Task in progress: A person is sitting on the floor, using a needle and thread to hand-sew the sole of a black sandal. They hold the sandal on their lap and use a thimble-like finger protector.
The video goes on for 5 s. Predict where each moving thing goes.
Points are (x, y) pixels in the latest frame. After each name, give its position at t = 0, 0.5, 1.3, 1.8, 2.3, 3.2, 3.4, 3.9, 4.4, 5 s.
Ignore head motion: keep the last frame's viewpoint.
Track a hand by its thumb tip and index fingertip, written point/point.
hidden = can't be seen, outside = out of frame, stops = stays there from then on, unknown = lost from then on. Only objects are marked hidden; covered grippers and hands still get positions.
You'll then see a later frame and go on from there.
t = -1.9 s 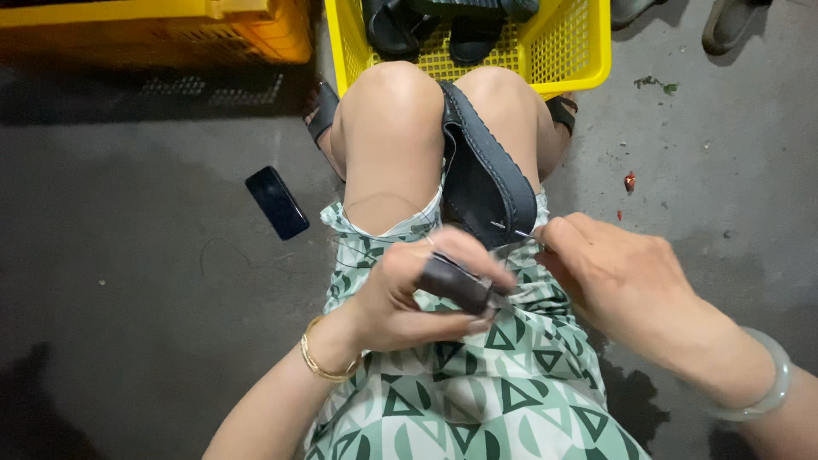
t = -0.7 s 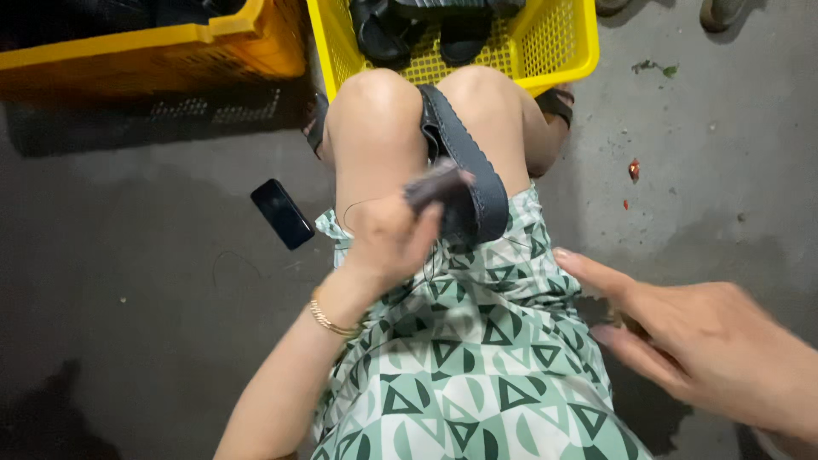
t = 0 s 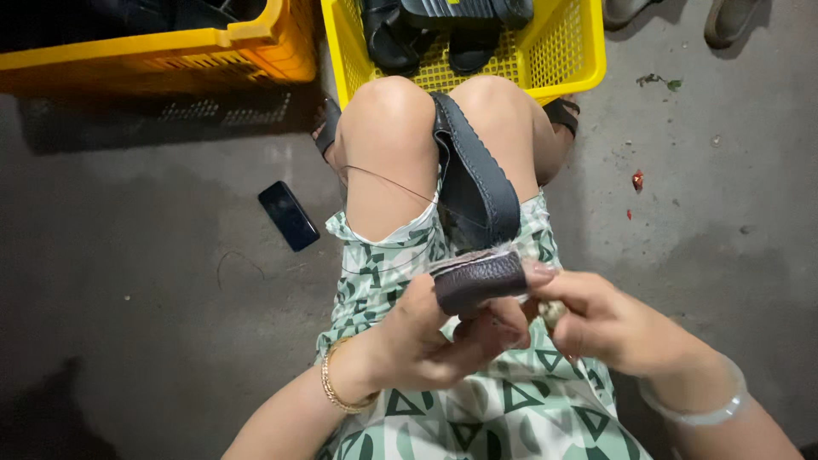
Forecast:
black leather sandal: (476, 172) (476, 172) (476, 172) (476, 172) (466, 174) (470, 166) (466, 166) (458, 176) (480, 169) (473, 172)
wooden-handled sewing awl: (551, 310) (588, 282) (657, 229) (717, 202) (541, 238) (576, 242) (536, 238) (527, 249) (539, 247) (617, 302)
thin black thread: (390, 183) (425, 260) (388, 197) (375, 226) (347, 225) (347, 225) (347, 225) (372, 232) (371, 227) (516, 244)
left hand: (505, 321)/(524, 290) (370, 291)/(366, 311) (253, 104)/(294, 121) (193, 201)/(193, 230) (482, 265)/(446, 179) (503, 254)/(486, 183) (501, 253)/(485, 186) (464, 293)/(449, 281) (483, 258)/(465, 223) (435, 203)/(439, 178)
right hand: (549, 331)/(504, 296) (673, 191)/(684, 145) (621, 230)/(615, 259) (686, 233)/(673, 186) (575, 270)/(519, 231) (587, 283)/(528, 233) (550, 255)/(522, 236) (548, 262)/(511, 228) (562, 260)/(511, 226) (581, 325)/(568, 255)

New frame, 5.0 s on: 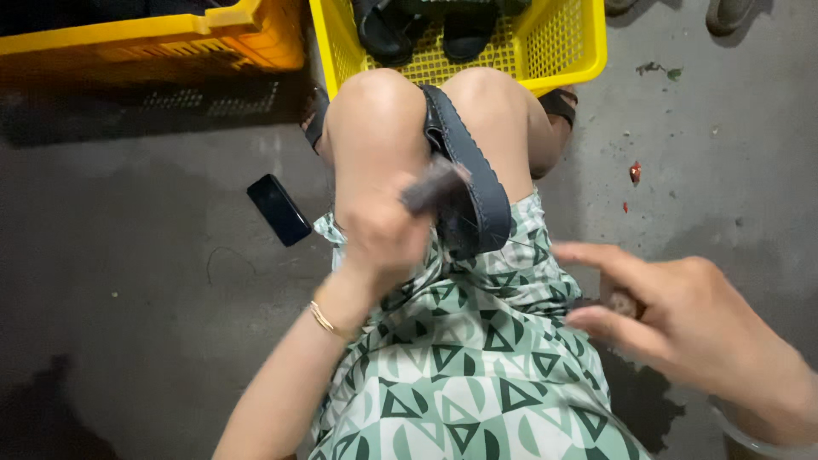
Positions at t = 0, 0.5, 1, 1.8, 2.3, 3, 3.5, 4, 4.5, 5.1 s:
wooden-handled sewing awl: (616, 304) (576, 262) (559, 248) (591, 222) (621, 198) (530, 141) (523, 211) (544, 190) (556, 263) (549, 248)
thin black thread: (511, 243) (369, 164) (372, 177) (413, 254) (374, 183) (347, 219) (361, 251) (349, 233) (346, 239) (346, 239)
left hand: (426, 199)/(430, 172) (461, 264)/(481, 218) (472, 272)/(488, 234) (364, 271)/(335, 291) (228, 121)/(254, 101) (148, 206)/(174, 207) (463, 297)/(446, 258) (74, 315)/(54, 312) (506, 259)/(478, 175) (502, 257)/(474, 177)
right hand: (578, 327)/(565, 253) (522, 284)/(530, 275) (515, 262)/(518, 267) (768, 204)/(757, 176) (612, 189)/(607, 242) (494, 162)/(497, 108) (488, 216)/(485, 161) (514, 220)/(506, 176) (578, 289)/(534, 249) (577, 276)/(533, 239)

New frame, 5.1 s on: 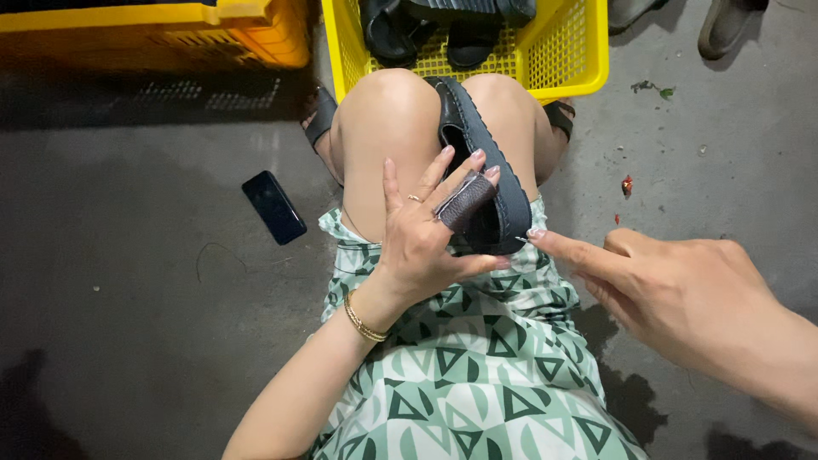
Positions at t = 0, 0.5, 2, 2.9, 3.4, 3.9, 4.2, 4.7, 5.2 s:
wooden-handled sewing awl: (562, 256) (559, 252) (536, 262) (650, 324) (572, 284) (577, 270) (580, 263) (636, 246) hidden
thin black thread: (358, 238) (358, 238) (363, 248) (426, 220) (395, 177) (420, 255) (418, 198) (407, 193) (556, 255)
left hand: (513, 262)/(493, 182) (510, 265)/(497, 189) (488, 274)/(468, 284) (430, 188)/(436, 171) (505, 316)/(518, 276) (398, 293)/(373, 309) (356, 182)/(388, 171) (292, 94)/(324, 96) (483, 289)/(457, 284)
right hand: (588, 283)/(547, 246) (587, 283)/(540, 244) (552, 267)/(516, 241) (604, 349)/(581, 291) (548, 289)/(513, 286) unknown

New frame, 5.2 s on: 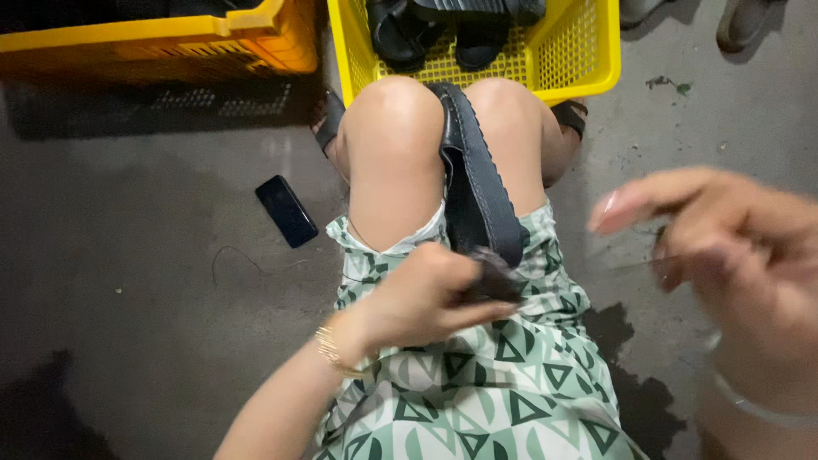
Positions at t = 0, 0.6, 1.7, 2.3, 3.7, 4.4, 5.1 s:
black leather sandal: (478, 176) (478, 174) (469, 156) (483, 147) (474, 149) (476, 152) (485, 150)
wooden-handled sewing awl: hidden hidden hidden (565, 256) (534, 250) (524, 255) (614, 283)
thin black thread: (562, 266) (380, 260) (421, 254) (366, 235) (366, 235) (386, 247) (379, 245)
left hand: (488, 299)/(462, 294) (328, 252)/(312, 243) (405, 270)/(381, 263) (509, 271)/(449, 233) (500, 269)/(466, 222) (476, 311)/(457, 304) (493, 261)/(508, 227)
right hand: (687, 218)/(653, 263) (487, 209)/(494, 138) (534, 220)/(536, 199) (582, 283)/(540, 242) (545, 275)/(524, 244) (535, 269)/(546, 265) (643, 315)/(552, 261)

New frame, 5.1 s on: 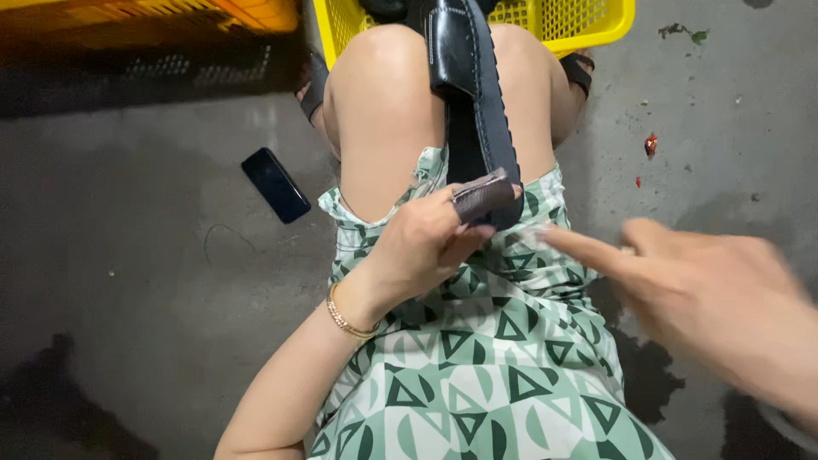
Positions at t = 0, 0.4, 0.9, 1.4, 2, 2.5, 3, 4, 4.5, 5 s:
black leather sandal: (476, 110) (468, 113) (468, 113) (468, 113) (468, 113) (468, 113) (459, 114) (468, 115) stops
wooden-handled sewing awl: (620, 254) (636, 305) (563, 261) (582, 251) (608, 237) (573, 232) (548, 228) (538, 226) (530, 225) (714, 277)
thin black thread: (364, 222) (426, 215) (380, 177) (429, 244) (383, 179) (367, 219) (330, 209) (330, 209) (367, 206) (367, 207)
left hand: (488, 236)/(503, 198) (405, 194)/(393, 211) (488, 290)/(488, 265) (420, 306)/(413, 310) (225, 79)/(278, 90) (293, 210)/(303, 211) (476, 253)/(422, 204) (489, 257)/(450, 218) (474, 245)/(473, 194) (490, 227)/(491, 192)
right hand: (650, 288)/(553, 233) (604, 322)/(574, 260) (525, 272)/(499, 267) (742, 140)/(747, 99) (597, 224)/(607, 262) (594, 244)/(566, 212) (567, 252)/(514, 213) (537, 252)/(529, 219) (550, 241)/(500, 209) (716, 290)/(608, 249)

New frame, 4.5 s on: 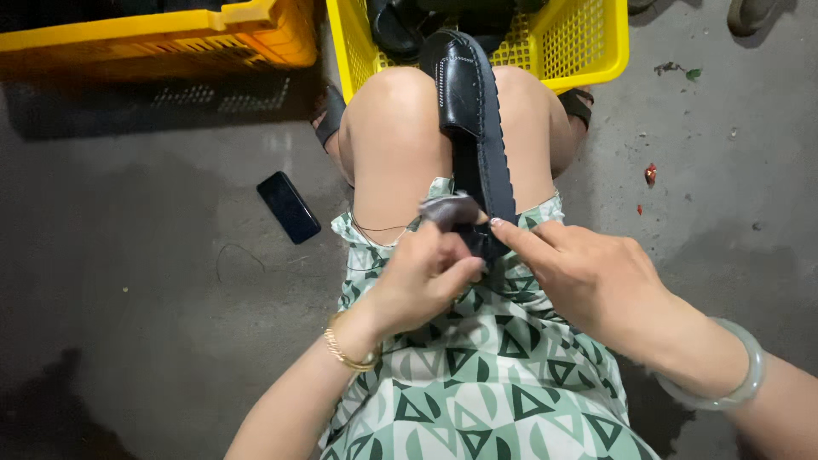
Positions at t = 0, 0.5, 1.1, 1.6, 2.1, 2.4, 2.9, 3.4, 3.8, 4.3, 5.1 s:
wooden-handled sewing awl: (530, 249) (701, 301) (574, 256) (788, 190) (636, 218) (622, 242) (559, 240) (554, 246) (560, 231) (532, 244) (519, 243)
thin black thread: (380, 229) (379, 230) (392, 197) (574, 205) (397, 185) (383, 204) (373, 226) (360, 212) (360, 212) (360, 212) (361, 262)
left hand: (477, 267)/(477, 220) (493, 250)/(493, 218) (457, 257)/(460, 225) (438, 281)/(417, 263) (275, 108)/(317, 96) (286, 123)/(333, 122) (224, 202)/(244, 215) (486, 281)/(447, 218) (501, 269)/(456, 222) (461, 253)/(443, 242) (473, 255)/(456, 268)
right hand: (549, 264)/(502, 233) (705, 314)/(602, 273) (533, 264)/(534, 273) (726, 186)/(738, 148) (593, 220)/(579, 251) (587, 237)/(583, 271) (566, 259)/(526, 226) (557, 268)/(510, 233) (565, 270)/(511, 230) (535, 264)/(511, 224) (541, 261)/(495, 223)

